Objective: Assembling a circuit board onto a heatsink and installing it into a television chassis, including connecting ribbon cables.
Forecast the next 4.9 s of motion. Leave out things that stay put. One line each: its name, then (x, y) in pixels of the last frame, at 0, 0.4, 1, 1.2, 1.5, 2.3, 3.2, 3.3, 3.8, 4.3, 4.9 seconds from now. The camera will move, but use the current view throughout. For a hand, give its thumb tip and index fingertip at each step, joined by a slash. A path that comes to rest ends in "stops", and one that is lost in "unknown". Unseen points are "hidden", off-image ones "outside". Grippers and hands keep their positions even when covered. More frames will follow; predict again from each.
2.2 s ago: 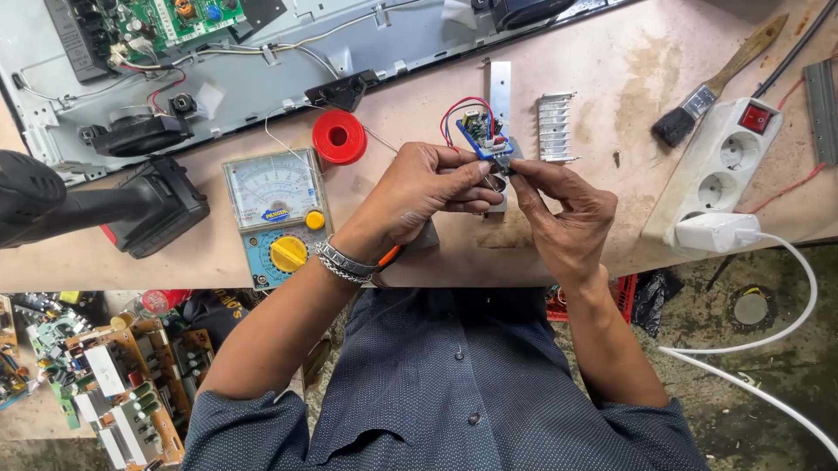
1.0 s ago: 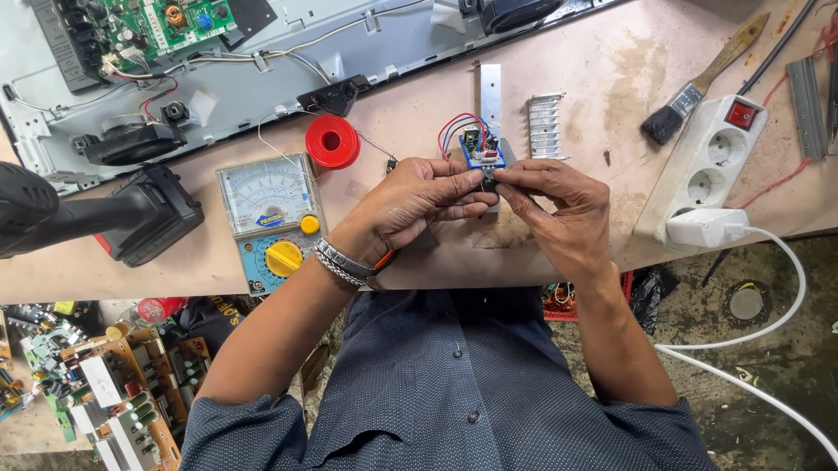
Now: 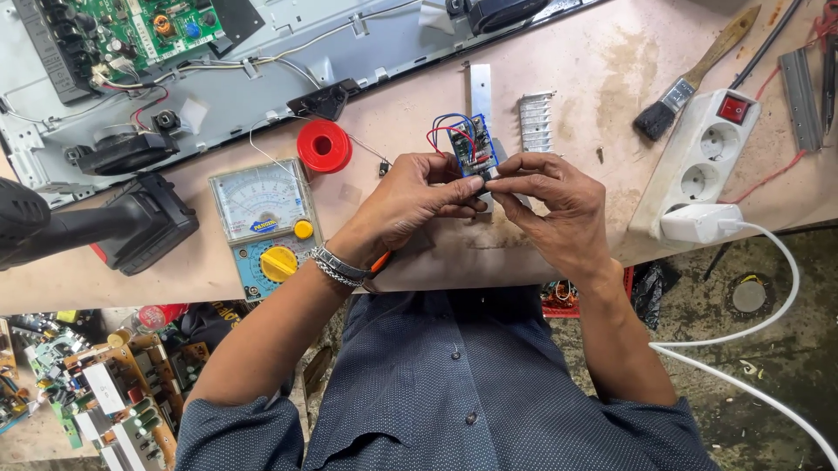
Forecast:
small blue circuit board with red and blue wires: (473, 147) (471, 147) (481, 148) (480, 146) (485, 148) (500, 147) (467, 156) (467, 157) (468, 153) (473, 152) (482, 158)
left hand: (491, 181)/(481, 185) (488, 179)/(481, 187) (481, 164)/(486, 181) (482, 157)/(488, 178) (479, 152)/(498, 176) (477, 165)/(462, 141) (452, 161)/(461, 137) (452, 160)/(460, 137) (459, 162)/(468, 137) (461, 161)/(475, 130) (480, 175)/(497, 138)
right hand: (495, 189)/(491, 181) (494, 189)/(489, 176) (493, 190)/(494, 170) (496, 182)/(494, 171) (524, 174)/(521, 166) (566, 145)/(557, 133) (505, 179)/(505, 166) (503, 181)/(503, 166) (515, 175)/(513, 159) (516, 177)/(518, 164) (496, 190)/(488, 186)

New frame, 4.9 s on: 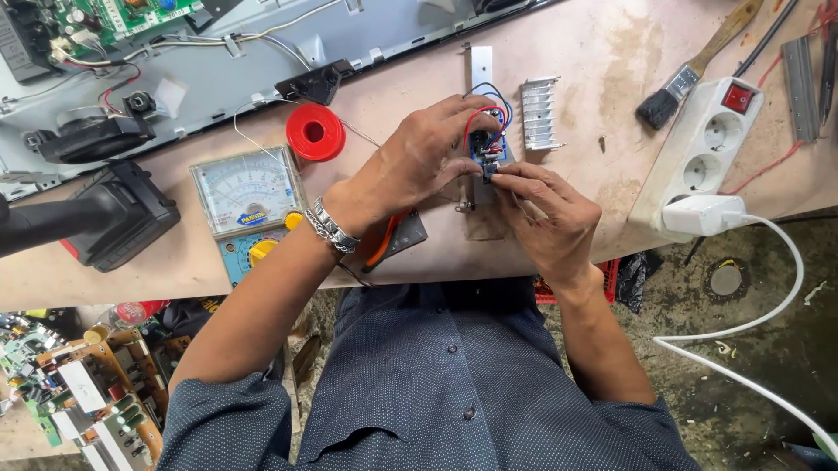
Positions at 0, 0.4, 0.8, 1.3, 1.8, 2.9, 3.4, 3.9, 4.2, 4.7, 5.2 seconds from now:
small blue circuit board with red and blue wires: (487, 147) (486, 147) (485, 142) (490, 134) (495, 132) (492, 131) (492, 126) (487, 128) (563, 108) (609, 105) (608, 111)
left hand: (484, 165)/(504, 126) (484, 168)/(498, 127) (480, 171)/(493, 132) (485, 164)/(502, 125) (487, 159)/(506, 122) (487, 159)/(504, 124) (475, 149)/(485, 95) (463, 140)/(481, 91) (448, 105)/(453, 76) (504, 132)/(478, 92) (466, 163)/(450, 90)
right hand: (502, 181)/(493, 177) (496, 180)/(490, 176) (495, 188)/(504, 171) (500, 184)/(511, 171) (504, 175)/(514, 161) (499, 172)/(506, 160) (495, 174)/(494, 161) (483, 170)/(493, 163) (559, 159)/(573, 152) (595, 144)/(613, 142) (515, 193)/(535, 177)

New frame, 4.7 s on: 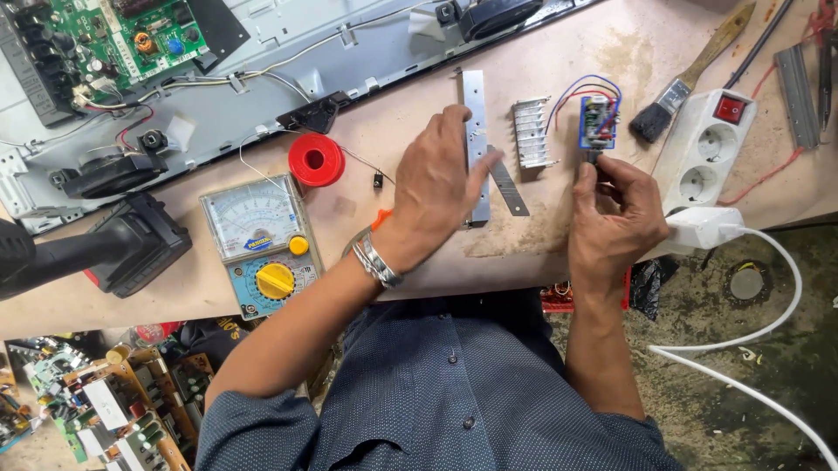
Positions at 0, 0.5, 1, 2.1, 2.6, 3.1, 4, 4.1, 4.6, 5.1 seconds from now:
small blue circuit board with red and blue wires: (597, 124) (596, 130) (596, 130) (588, 130) (584, 129) (531, 161) (492, 174) (493, 172) (475, 162) (466, 162)
long flat aluminium heatsink bar: (475, 145) (465, 152) (466, 170) (478, 172) (482, 177) (482, 172) (484, 164) stops
left hand: (495, 154)/(468, 117) (459, 185)/(440, 117) (427, 200)/(451, 153) (479, 209)/(464, 165) (486, 209)/(470, 176) (485, 248)/(480, 201) (489, 188)/(471, 142) (490, 185)/(474, 143) (472, 173)/(457, 134) (462, 171)/(450, 132)
right hand: (586, 162)/(604, 159) (508, 212)/(527, 196) (508, 206)/(523, 195) (589, 159)/(615, 132) (585, 164)/(593, 157) (547, 207)/(560, 196) (498, 224)/(509, 210) (504, 219)/(511, 208) (588, 160)/(602, 151) (629, 146)/(633, 132)

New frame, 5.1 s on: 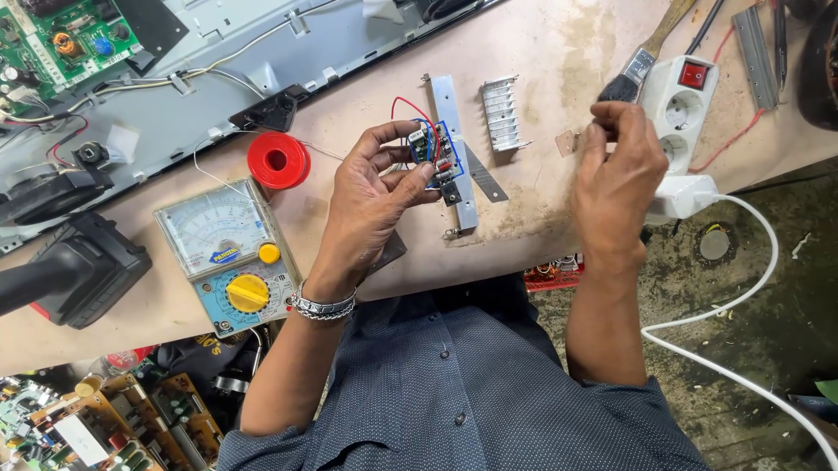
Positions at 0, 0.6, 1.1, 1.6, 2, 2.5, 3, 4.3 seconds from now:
small blue circuit board with red and blue wires: (435, 154) (444, 153) (443, 152) (442, 151) (440, 149) (444, 154) (458, 158) (464, 169)
small clear mica insulator sheet: (568, 144) (560, 137) (472, 186) hidden hidden hidden hidden hidden
left hand: (432, 165)/(415, 124) (443, 168)/(425, 125) (452, 166)/(433, 116) (462, 194)/(435, 120) (457, 193)/(427, 119) (478, 207)/(438, 125) (490, 210)/(459, 137) (486, 207)/(462, 139)
right hand: (598, 124)/(600, 110) (560, 138)/(574, 136) (483, 185)/(473, 174) (479, 196)/(484, 172) (479, 197)/(478, 173) (476, 203)/(476, 175) (489, 195)/(487, 166) (489, 207)/(491, 182)

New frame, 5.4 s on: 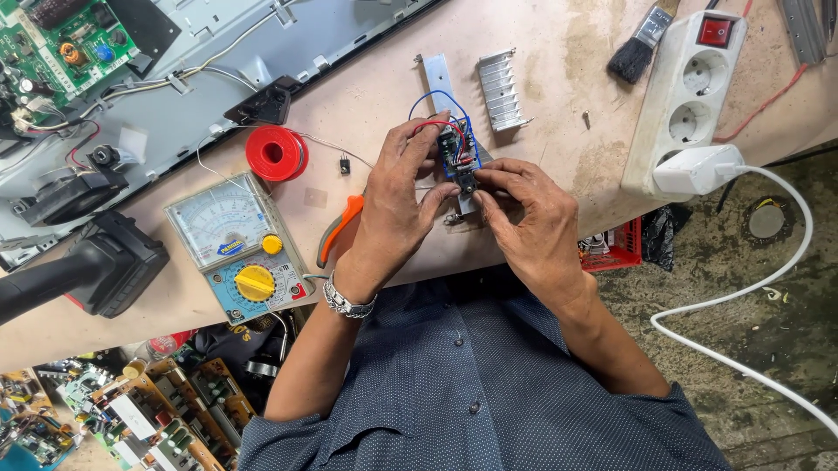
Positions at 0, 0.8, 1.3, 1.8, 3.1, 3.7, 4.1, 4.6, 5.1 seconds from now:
left hand: (460, 186)/(448, 120) (405, 200)/(401, 184) (424, 205)/(425, 188) (460, 197)/(467, 183) (460, 194)/(472, 177) (462, 192)/(473, 178) (462, 193)/(472, 177) (464, 190)/(473, 176) (470, 191)/(470, 178)
right hand: (476, 185)/(476, 169) (481, 192)/(479, 179) (518, 294)/(506, 288) (488, 190)/(487, 179) stops

